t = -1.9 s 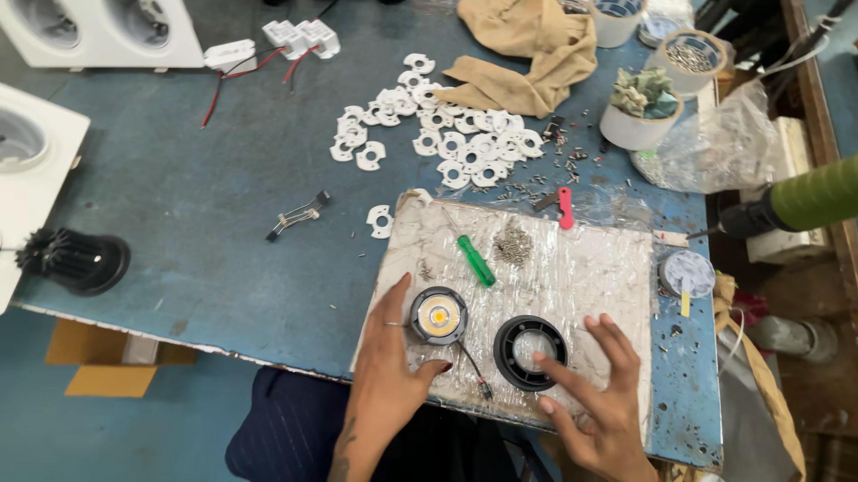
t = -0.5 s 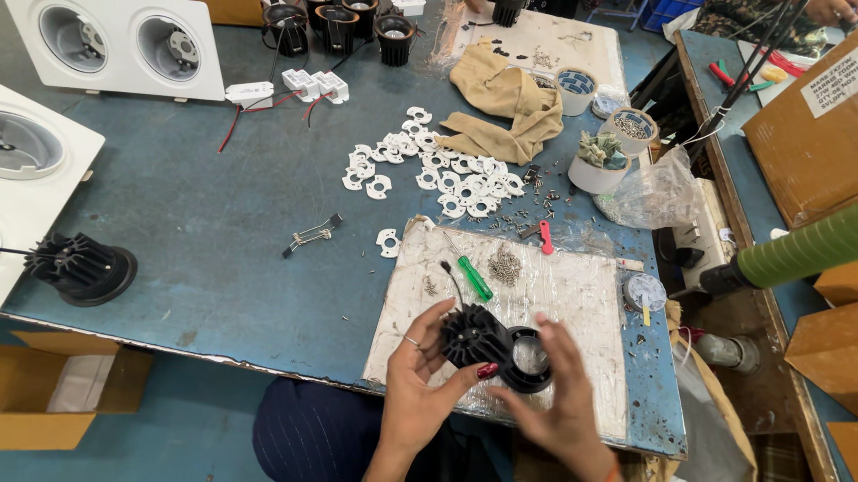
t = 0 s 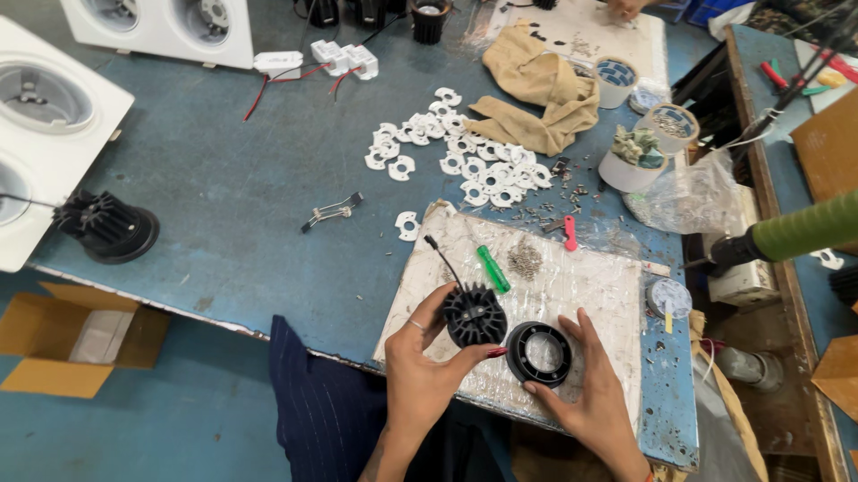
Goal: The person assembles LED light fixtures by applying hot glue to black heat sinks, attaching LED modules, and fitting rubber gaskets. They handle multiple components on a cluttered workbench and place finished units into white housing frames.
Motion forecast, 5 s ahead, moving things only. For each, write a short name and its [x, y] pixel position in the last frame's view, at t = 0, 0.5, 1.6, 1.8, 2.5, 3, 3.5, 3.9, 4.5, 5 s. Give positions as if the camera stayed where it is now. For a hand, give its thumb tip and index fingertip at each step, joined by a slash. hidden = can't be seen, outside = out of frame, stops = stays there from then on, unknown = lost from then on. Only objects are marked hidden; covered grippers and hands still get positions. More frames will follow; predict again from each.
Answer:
black finned heat sink with LED and wire: [473, 317] [468, 311] [510, 334] [519, 347] [517, 348] [517, 347] [519, 348] [520, 349] [524, 357] [529, 354]
black round ring housing: [539, 355] [534, 353] [521, 363] [516, 357] hidden hidden hidden hidden hidden hidden
left hand: [493, 347]/[457, 285] [484, 339]/[447, 283] [515, 361]/[496, 302] [528, 375]/[511, 313] [516, 377]/[528, 322] [506, 374]/[529, 346] [507, 374]/[530, 348] [509, 383]/[528, 325] [513, 392]/[525, 336] [517, 389]/[526, 336]
right hand: [530, 386]/[588, 308] [521, 384]/[573, 310] [506, 390]/[553, 315] [512, 390]/[554, 315] [513, 388]/[552, 313] [510, 390]/[551, 314] [506, 392]/[552, 314] [510, 391]/[557, 318] [521, 369]/[554, 321] [530, 360]/[562, 317]

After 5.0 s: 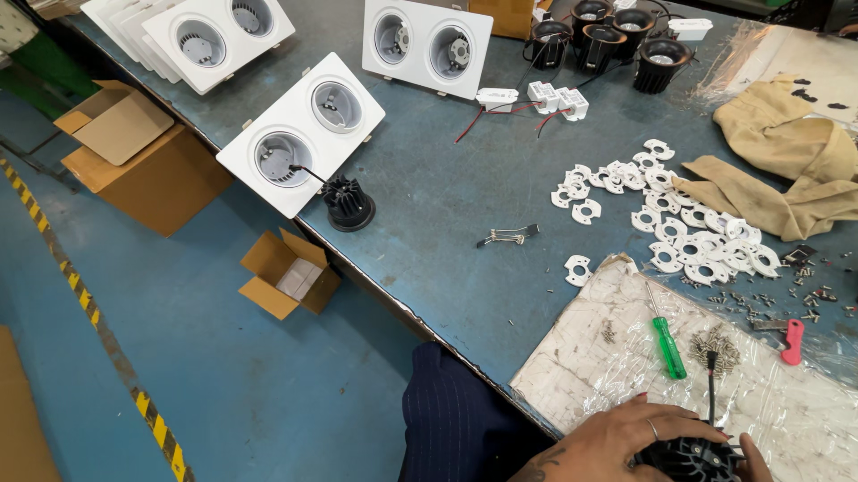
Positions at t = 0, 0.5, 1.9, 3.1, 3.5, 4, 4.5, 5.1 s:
left hand: outside/[708, 441] outside/[720, 432] [690, 345]/[709, 334] [685, 356]/[697, 341] [674, 420]/[684, 416] [682, 431]/[688, 421] [695, 445]/[697, 435] [721, 463]/[707, 446]
right hand: [686, 469]/[749, 437] outside/[747, 447] outside outside outside outside outside outside

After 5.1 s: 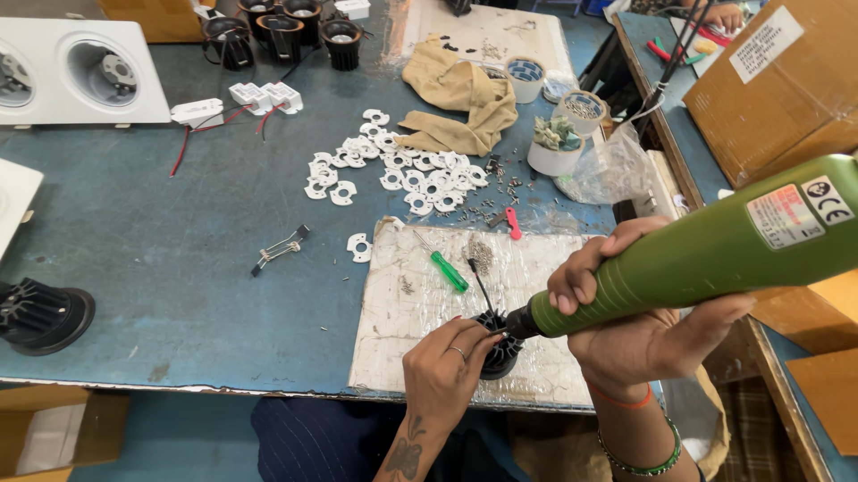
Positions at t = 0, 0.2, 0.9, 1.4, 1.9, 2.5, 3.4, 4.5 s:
black round ring housing: [495, 360] [495, 360] [478, 348] [469, 343] [471, 338] hidden hidden hidden
green electric screwdriver: [697, 254] [715, 259] [707, 334] [664, 339] [655, 344] [638, 336] [699, 301] [696, 319]
left hand: [493, 337]/[481, 331] [499, 341]/[490, 333] [507, 383]/[503, 372] [499, 363]/[465, 335] [498, 357]/[472, 335] [494, 361]/[472, 330] [514, 367]/[474, 301] [513, 381]/[470, 299]
right hand: [754, 310]/[615, 267] [780, 319]/[625, 271] [765, 393]/[624, 321] [708, 394]/[603, 323] [688, 396]/[591, 329] [665, 379]/[565, 321] [804, 350]/[654, 298] [795, 354]/[673, 311]

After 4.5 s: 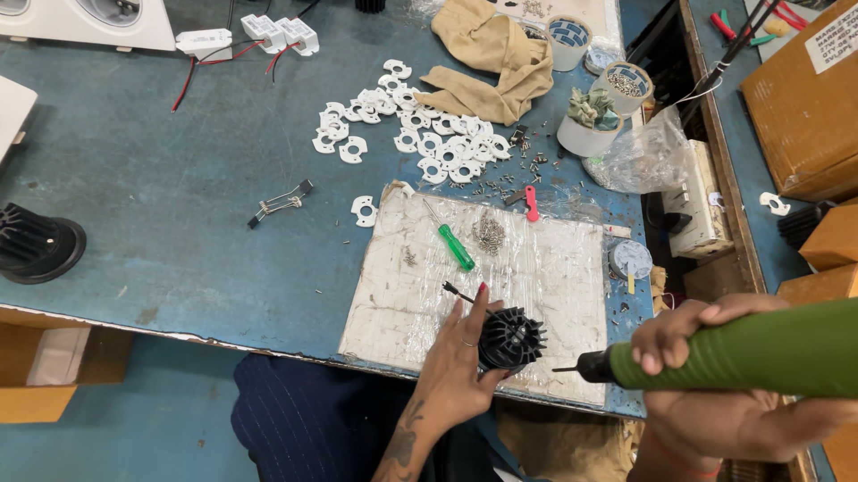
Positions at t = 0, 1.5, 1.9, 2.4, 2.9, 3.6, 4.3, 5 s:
black finned heat sink with LED and wire: [511, 337] [506, 349] [512, 341] [512, 341] [496, 327] stops
green electric screwdriver: [737, 352] [824, 174] [852, 247] [845, 291] [737, 311] [685, 328] [668, 323] [678, 325]
left hand: [516, 377]/[482, 288] [509, 388]/[493, 305] [498, 380]/[448, 329] [529, 351]/[465, 313] [494, 311]/[502, 298] stops
right hand: [851, 411]/[709, 336] [788, 290]/outside outside/[796, 231] outside/[819, 267] [774, 377]/[674, 275] [715, 390]/[622, 291] [695, 388]/[614, 291] [699, 377]/[622, 291]

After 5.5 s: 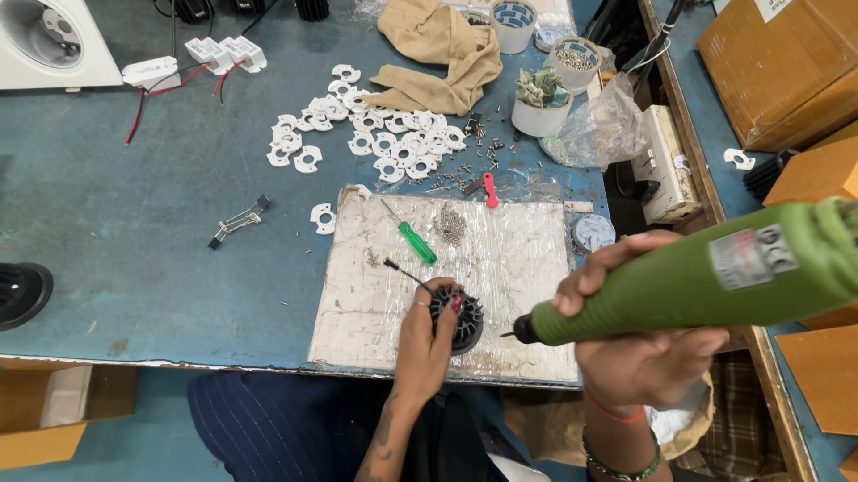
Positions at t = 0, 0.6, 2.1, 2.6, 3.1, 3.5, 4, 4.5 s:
green electric screwdriver: [697, 278] [715, 225] [705, 201] [762, 198] [737, 210] [660, 222] [600, 224] [631, 227]
left hand: [453, 313]/[447, 281] [473, 361]/[423, 286] [437, 280]/[442, 267] [462, 243]/[462, 243] [405, 230]/[410, 237] [400, 289]/[404, 293] [411, 307]/[419, 307] [433, 313]/[441, 320]
right hand: [721, 339]/[633, 256] [506, 345]/[514, 302] [678, 248]/[758, 195] [755, 206]/[780, 151] [847, 156]/[785, 153] [804, 261]/[661, 197] [703, 287]/[561, 211] [743, 284]/[595, 218]

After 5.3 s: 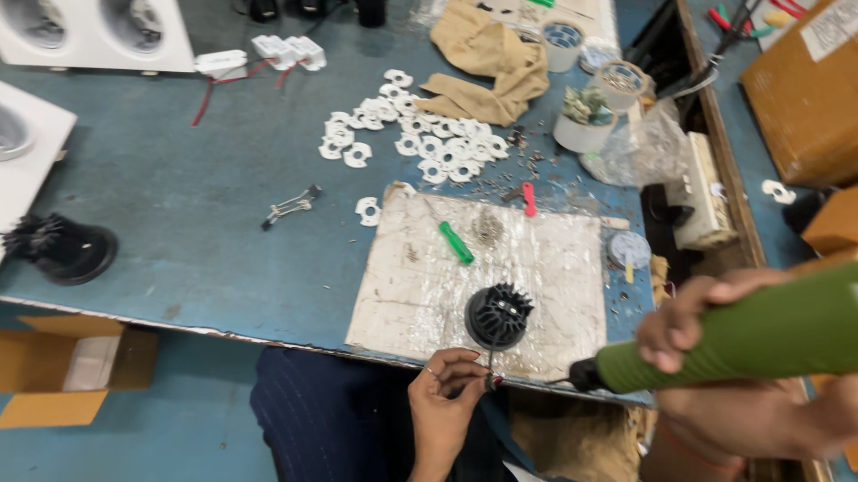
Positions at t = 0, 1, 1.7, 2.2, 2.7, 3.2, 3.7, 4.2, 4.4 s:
green electric screwdriver: [744, 335] [713, 316] [685, 309] [720, 338] [712, 337] [685, 347] [659, 375] [608, 397] [608, 398]
left hand: [483, 376]/[474, 354] [500, 367]/[487, 350] [507, 364]/[485, 314] [512, 370]/[487, 330] [509, 371]/[485, 333] [509, 356]/[491, 337] [506, 348]/[484, 327] stops
right hand: [815, 360]/[718, 316] [739, 370]/[636, 306] [696, 351]/[618, 293] [793, 390]/[675, 322] [766, 389]/[661, 320] [769, 397]/[685, 332] [709, 340]/[660, 378] [705, 403]/[682, 422] [697, 402]/[675, 419]

